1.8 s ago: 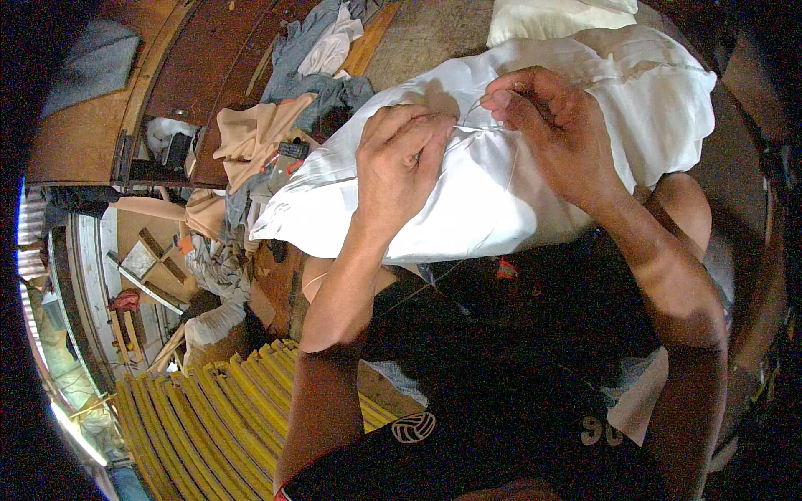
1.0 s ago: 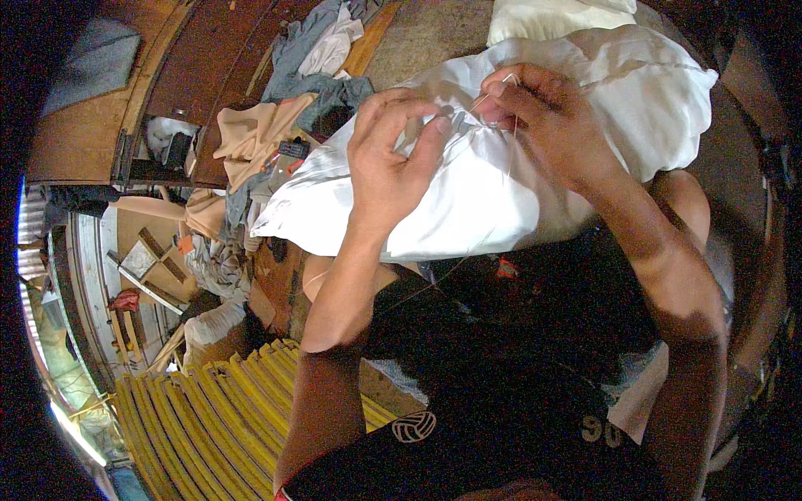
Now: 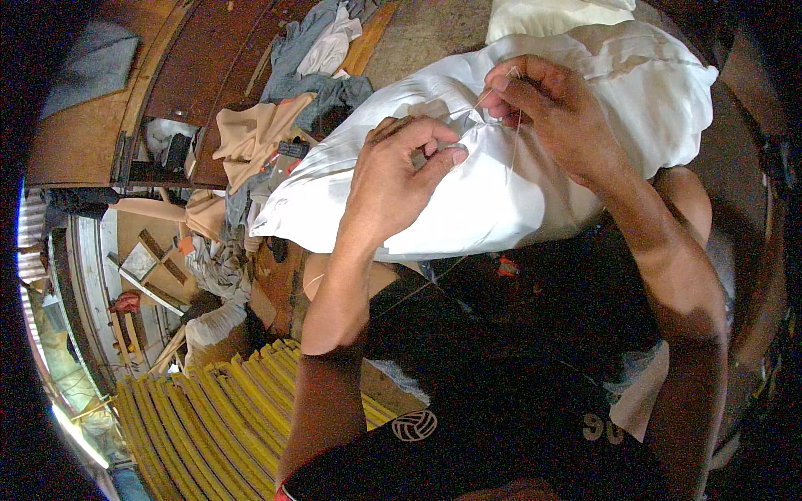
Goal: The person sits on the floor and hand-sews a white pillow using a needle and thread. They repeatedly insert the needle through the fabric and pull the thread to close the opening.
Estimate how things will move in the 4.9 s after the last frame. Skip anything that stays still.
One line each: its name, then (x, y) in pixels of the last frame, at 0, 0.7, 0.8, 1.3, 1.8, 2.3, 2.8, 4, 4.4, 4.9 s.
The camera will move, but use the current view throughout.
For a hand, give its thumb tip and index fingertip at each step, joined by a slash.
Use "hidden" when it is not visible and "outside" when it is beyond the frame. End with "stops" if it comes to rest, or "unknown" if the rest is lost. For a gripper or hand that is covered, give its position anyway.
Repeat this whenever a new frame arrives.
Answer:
white satin pillow: (495, 152) (494, 151) (492, 151) (494, 153) (495, 153) (496, 153) (495, 152) (489, 133) stops
sewing needle with white thread: (476, 106) (478, 105) (477, 105) (481, 108) (482, 111) (477, 112) (414, 143) (339, 371) (381, 340) (453, 313)
left hand: (455, 151)/(445, 145) (452, 144)/(449, 137) (452, 144)/(449, 136) (455, 140)/(452, 134) (458, 137)/(457, 133) (460, 139)/(460, 132) (409, 153)/(399, 143) (325, 412)/(321, 411) (321, 406)/(318, 406) (266, 307)/(264, 305)
right hand: (497, 81)/(487, 86) (493, 86)/(487, 94) (493, 87)/(487, 95) (494, 88)/(488, 97) (495, 93)/(488, 102) (493, 101)/(479, 94) (487, 93)/(473, 94) (482, 179)/(459, 150) (441, 250)/(430, 233) (455, 384)/(449, 375)

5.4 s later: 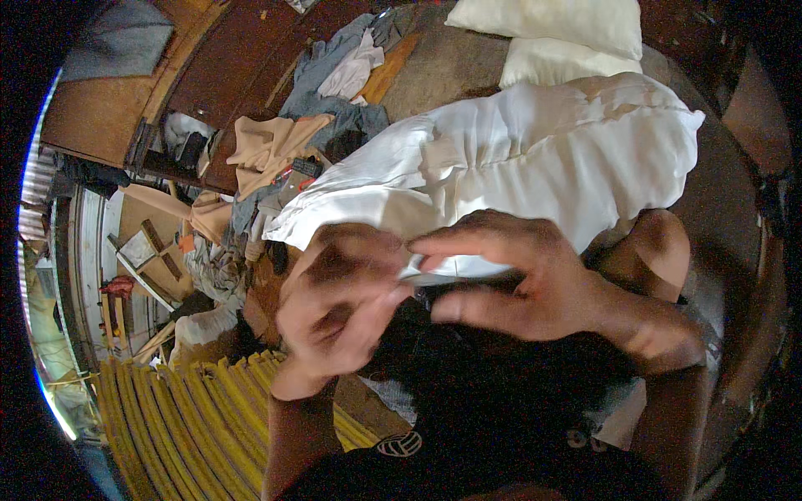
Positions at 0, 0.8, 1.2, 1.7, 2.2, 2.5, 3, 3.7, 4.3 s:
white satin pillow: (495, 175) (495, 175) (495, 175) (486, 186) (479, 186) (482, 185) (482, 186) (482, 187) (486, 192)
sewing needle with white thread: (411, 269) (423, 278) (428, 293) (489, 144) (482, 143) (474, 138) (464, 145) (461, 148) (467, 154)
left hand: (385, 291)/(379, 288) (390, 312)/(395, 297) (404, 377)/(418, 354) (441, 184)/(437, 173) (437, 175)/(438, 159) (440, 177)/(442, 160) (439, 173)/(439, 164) (438, 172)/(438, 164) (431, 169)/(430, 160)
right hand: (442, 308)/(424, 264) (687, 89)/(661, 58) (648, 80)/(640, 47) (506, 139)/(492, 140) (505, 136)/(491, 132) (499, 129)/(485, 127) (489, 136)/(478, 135) (487, 135)/(477, 136) (480, 142)/(471, 147)

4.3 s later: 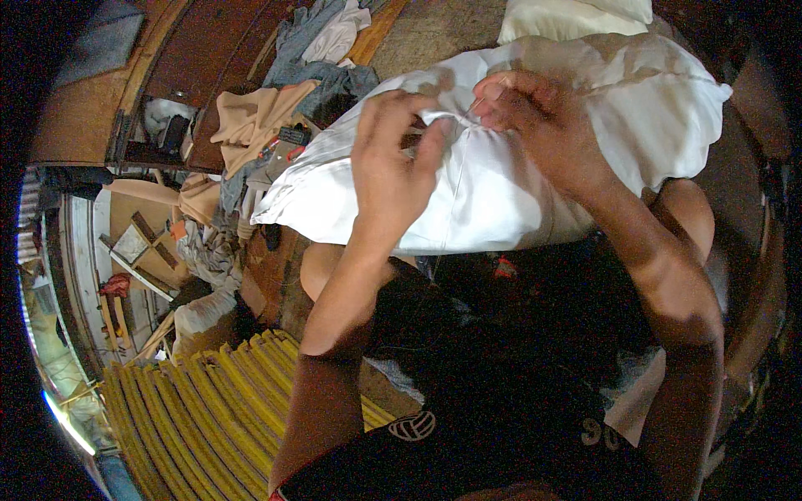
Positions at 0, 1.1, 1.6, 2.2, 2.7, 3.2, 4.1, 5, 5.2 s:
sewing needle with white thread: (474, 105) (474, 106) (477, 108) (480, 116) (475, 120) (383, 193) (313, 341) (284, 328) (183, 296)
left hand: (432, 122)/(431, 113) (447, 145)/(442, 142) (450, 144)/(450, 138) (460, 146)/(459, 139) (466, 146)/(462, 136) (372, 206)/(358, 201) (300, 347)/(302, 352) (249, 316)/(256, 306) (179, 307)/(189, 305)
right hand: (488, 91)/(477, 98) (494, 88)/(481, 94) (492, 88)/(479, 96) (491, 98)/(481, 106) (483, 101)/(473, 99) (463, 101)/(452, 102) (590, 35)/(536, 21) (554, 94)/(530, 58) (583, 91)/(566, 59)

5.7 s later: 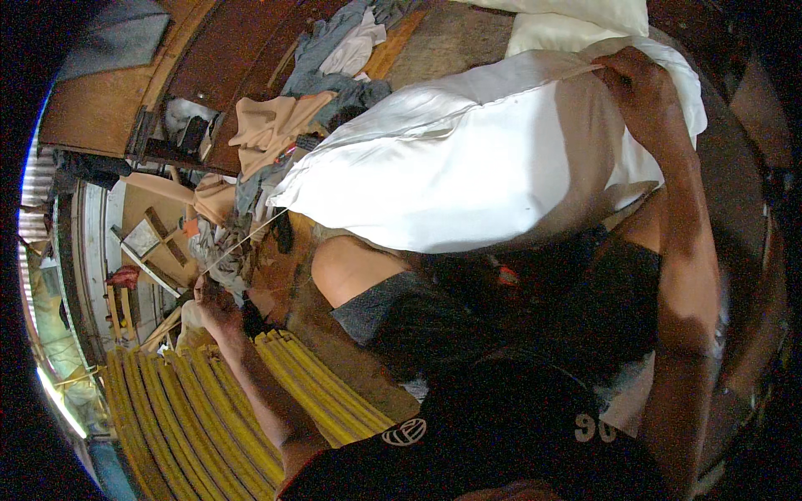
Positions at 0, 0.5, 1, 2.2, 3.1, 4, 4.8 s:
white satin pillow: (495, 150) (503, 148) (503, 150) (566, 166) (525, 170) (512, 171) (528, 175)
sewing needle with white thread: (211, 269) (200, 282) (252, 304) hidden hidden hidden hidden
left hand: (201, 280)/(204, 276) (193, 301)/(199, 297) (221, 323)/(219, 296) (259, 292)/(315, 194) (338, 347)/(341, 289) (350, 379)/(385, 319) (370, 349)/(406, 304)
right hand: (607, 71)/(600, 64) (628, 71)/(624, 60) (642, 80)/(638, 59) (345, 312)/(373, 298) (528, 62)/(521, 59) (510, 92)/(509, 76) (532, 92)/(534, 79)

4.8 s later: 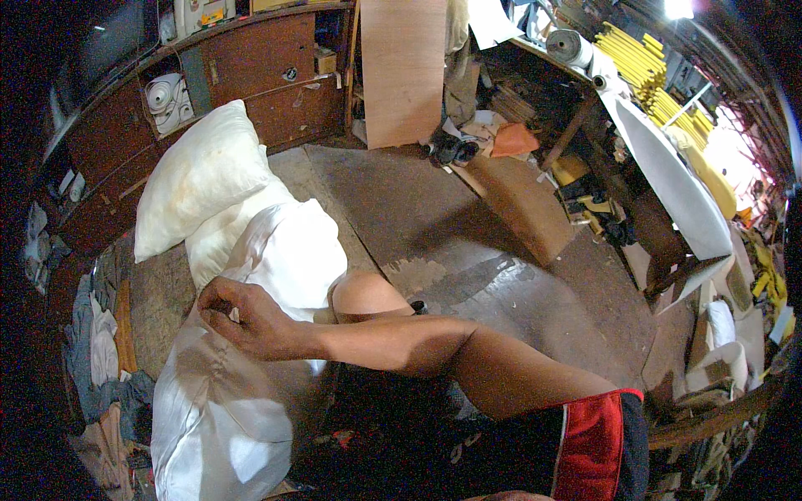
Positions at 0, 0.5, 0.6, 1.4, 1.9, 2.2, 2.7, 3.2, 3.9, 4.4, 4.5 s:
white satin pillow: (238, 354) (212, 398) (212, 398) (219, 380) (226, 375) (225, 377) (223, 378) (228, 381) stops
sewing needle with white thread: hidden hidden hidden (192, 343) (192, 359) (196, 363) (195, 360) (196, 364) (192, 374) (198, 375) (199, 376)
left hand: (227, 462)/(226, 439) (137, 425)/(137, 415) (152, 423)/(148, 413) (204, 400)/(194, 391) (197, 400)/(189, 388) (197, 399)/(188, 385) (196, 399)/(188, 390) stops
right hand: (208, 315)/(205, 306) (213, 307)/(203, 296) (210, 320)/(198, 297) (196, 332)/(191, 330) (197, 350)/(196, 347) (200, 352)/(198, 347) (199, 350)/(198, 345) (200, 354)/(201, 348) (197, 365)/(198, 362) stops

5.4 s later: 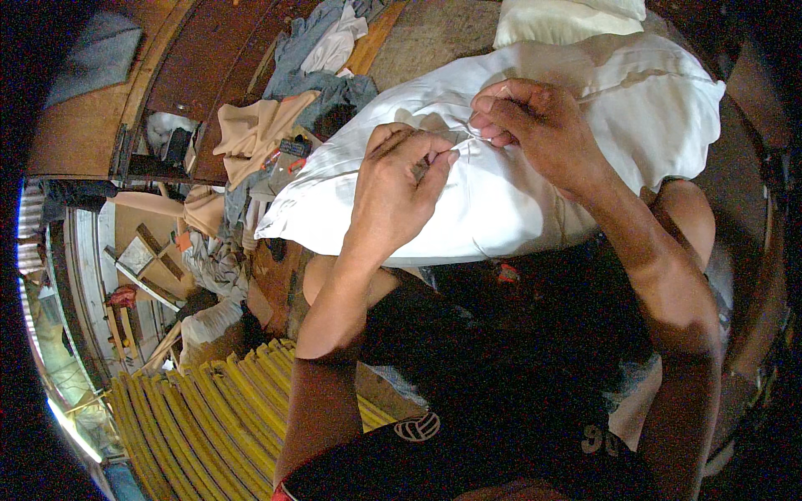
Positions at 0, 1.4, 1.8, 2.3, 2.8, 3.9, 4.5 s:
white satin pillow: (494, 155) (493, 148) (491, 142) (488, 149) (487, 143) (486, 141) (492, 146)
left hand: (450, 159)/(443, 153) (446, 150)/(446, 142) (448, 142)/(444, 138) (442, 150)/(440, 144) (448, 139)/(445, 132) (445, 139)/(444, 133) (453, 147)/(450, 134)
right hand: (483, 106)/(477, 108) (476, 100)/(469, 113) (473, 96)/(469, 109) (472, 99)/(466, 109) (471, 96)/(469, 105) (474, 88)/(468, 101) (472, 97)/(471, 111)

